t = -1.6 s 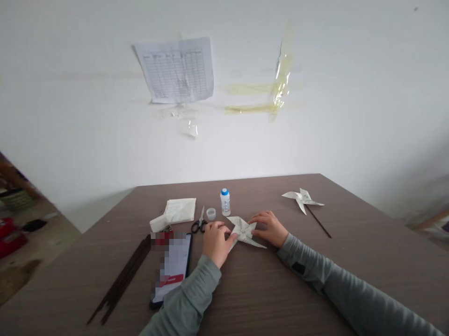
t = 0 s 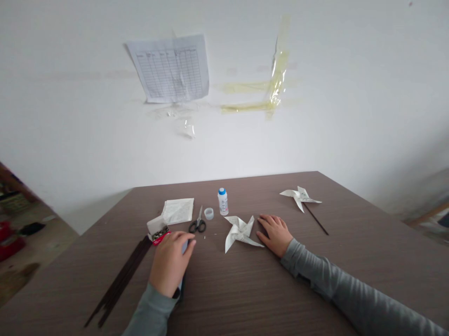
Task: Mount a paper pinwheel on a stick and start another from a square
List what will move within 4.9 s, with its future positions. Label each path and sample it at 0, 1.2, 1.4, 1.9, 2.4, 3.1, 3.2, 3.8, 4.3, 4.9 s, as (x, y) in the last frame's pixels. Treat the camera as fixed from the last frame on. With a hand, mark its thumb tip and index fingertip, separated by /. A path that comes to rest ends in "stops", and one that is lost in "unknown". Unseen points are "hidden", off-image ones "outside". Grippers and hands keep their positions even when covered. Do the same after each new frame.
thin dark brown stick: hidden hidden hidden hidden (131, 252) (207, 238) (211, 238) (214, 241) (209, 244) (209, 244)
left hand: (189, 239)/(195, 238) (139, 250)/(142, 255) (139, 249)/(142, 256) (141, 249)/(144, 255) (135, 244)/(141, 253) (206, 235)/(210, 240) (211, 236)/(215, 241) (211, 237)/(215, 238) (205, 247)/(210, 247) (204, 246)/(208, 247)
right hand: (259, 231)/(253, 221) (259, 231)/(254, 220) (259, 231)/(253, 221) (259, 231)/(253, 221) (259, 231)/(253, 221) (257, 225)/(250, 221) (256, 226)/(250, 223) (254, 223)/(249, 219) (241, 232)/(234, 223) (243, 235)/(241, 232)

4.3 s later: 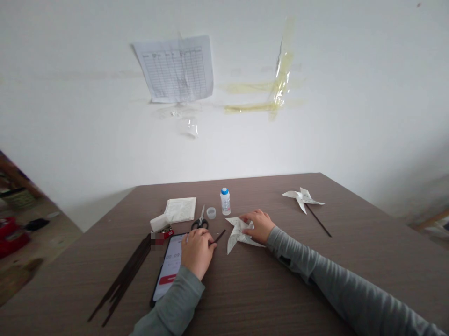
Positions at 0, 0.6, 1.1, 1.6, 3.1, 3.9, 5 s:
white paper pinwheel: (242, 231) (248, 233) (254, 230) (256, 232) (256, 230) (256, 229) (257, 240)
thin dark brown stick: (213, 243) (212, 242) (213, 243) (231, 227) (239, 232) (239, 232) (239, 245)
left hand: (209, 245)/(214, 246) (208, 244)/(212, 245) (207, 245)/(213, 248) (225, 229)/(233, 229) (230, 235)/(239, 233) (231, 235)/(239, 233) (232, 247)/(237, 250)
right hand: (244, 231)/(237, 223) (246, 234)/(245, 231) (252, 228)/(249, 225) (260, 227)/(252, 229) (258, 225)/(253, 224) (257, 224)/(253, 223) (257, 241)/(257, 241)

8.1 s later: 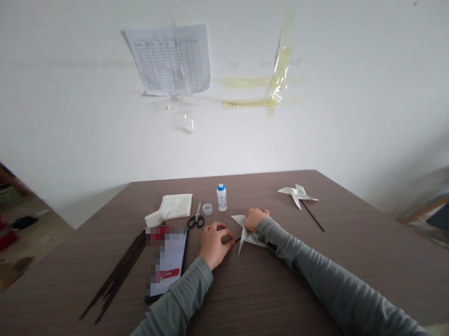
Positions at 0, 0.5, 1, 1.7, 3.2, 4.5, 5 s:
white paper pinwheel: (248, 233) (248, 232) (248, 232) (247, 230) (254, 215) (245, 197) (248, 190)
thin dark brown stick: (234, 241) (234, 241) (234, 242) (231, 241) (233, 228) (235, 216) (243, 214)
left hand: (229, 242)/(234, 241) (229, 243)/(234, 239) (229, 242)/(231, 234) (229, 242)/(231, 233) (220, 234)/(223, 237) (224, 225)/(225, 231) (237, 225)/(239, 230)
right hand: (246, 232)/(242, 228) (248, 234)/(244, 231) (242, 237)/(247, 232) (244, 234)/(246, 228) (248, 215)/(252, 217) (244, 220)/(247, 224) unknown

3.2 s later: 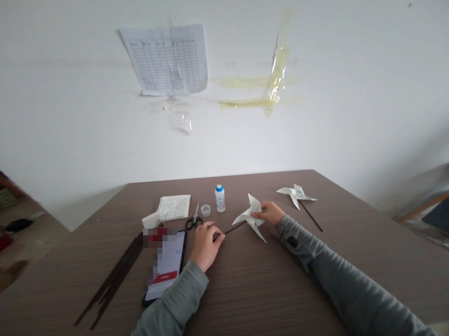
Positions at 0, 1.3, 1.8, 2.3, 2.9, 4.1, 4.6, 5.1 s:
white paper pinwheel: (253, 215) (244, 197) (247, 189) (247, 192) (248, 200) (273, 195) (281, 193) (289, 192)
thin dark brown stick: (232, 229) (233, 216) (242, 214) (251, 220) (258, 225) (286, 215) (294, 214) (303, 213)
white paper pinwheel with brown stick: (296, 193) (296, 193) (296, 193) (296, 193) (296, 193) (296, 193) (303, 192) (310, 191)
left hand: (219, 235)/(221, 238) (223, 226)/(224, 232) (236, 225)/(237, 230) (234, 233)/(239, 232) (233, 239)/(240, 230) (230, 240)/(237, 231) stops

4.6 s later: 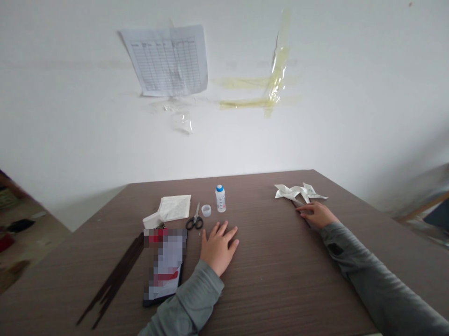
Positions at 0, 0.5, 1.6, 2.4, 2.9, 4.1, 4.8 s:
thin dark brown stick: (298, 214) (308, 213) stops
square of printed paper: (175, 207) (175, 207) (175, 207) (175, 207) (179, 204) (178, 206) (189, 207)
left hand: (233, 241)/(239, 229) (232, 241)/(238, 230) (231, 238)/(234, 224) (186, 216)/(188, 209) (186, 213)/(188, 216) (182, 205)/(186, 210) (186, 204)/(190, 209)

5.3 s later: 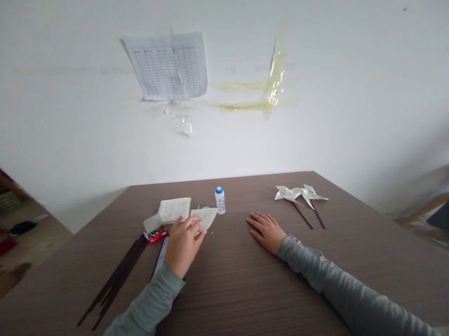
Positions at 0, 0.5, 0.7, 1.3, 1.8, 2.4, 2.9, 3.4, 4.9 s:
square of printed paper: (201, 219) (216, 231) (216, 232) (232, 235) stops
left hand: (198, 230)/(203, 237) (210, 248)/(219, 247) (211, 249)/(216, 237) (231, 253)/(234, 239) (233, 255)/(237, 235) (232, 248)/(229, 230) (230, 249)/(231, 230) (230, 247)/(227, 230) (228, 246)/(227, 232)
right hand: (250, 231)/(244, 220) (250, 230)/(243, 220) (250, 230)/(242, 220) (243, 236)/(232, 223) (241, 243)/(231, 231) (239, 245)/(230, 230) (240, 244)/(231, 229) (241, 243)/(235, 227) (244, 246)/(236, 227)

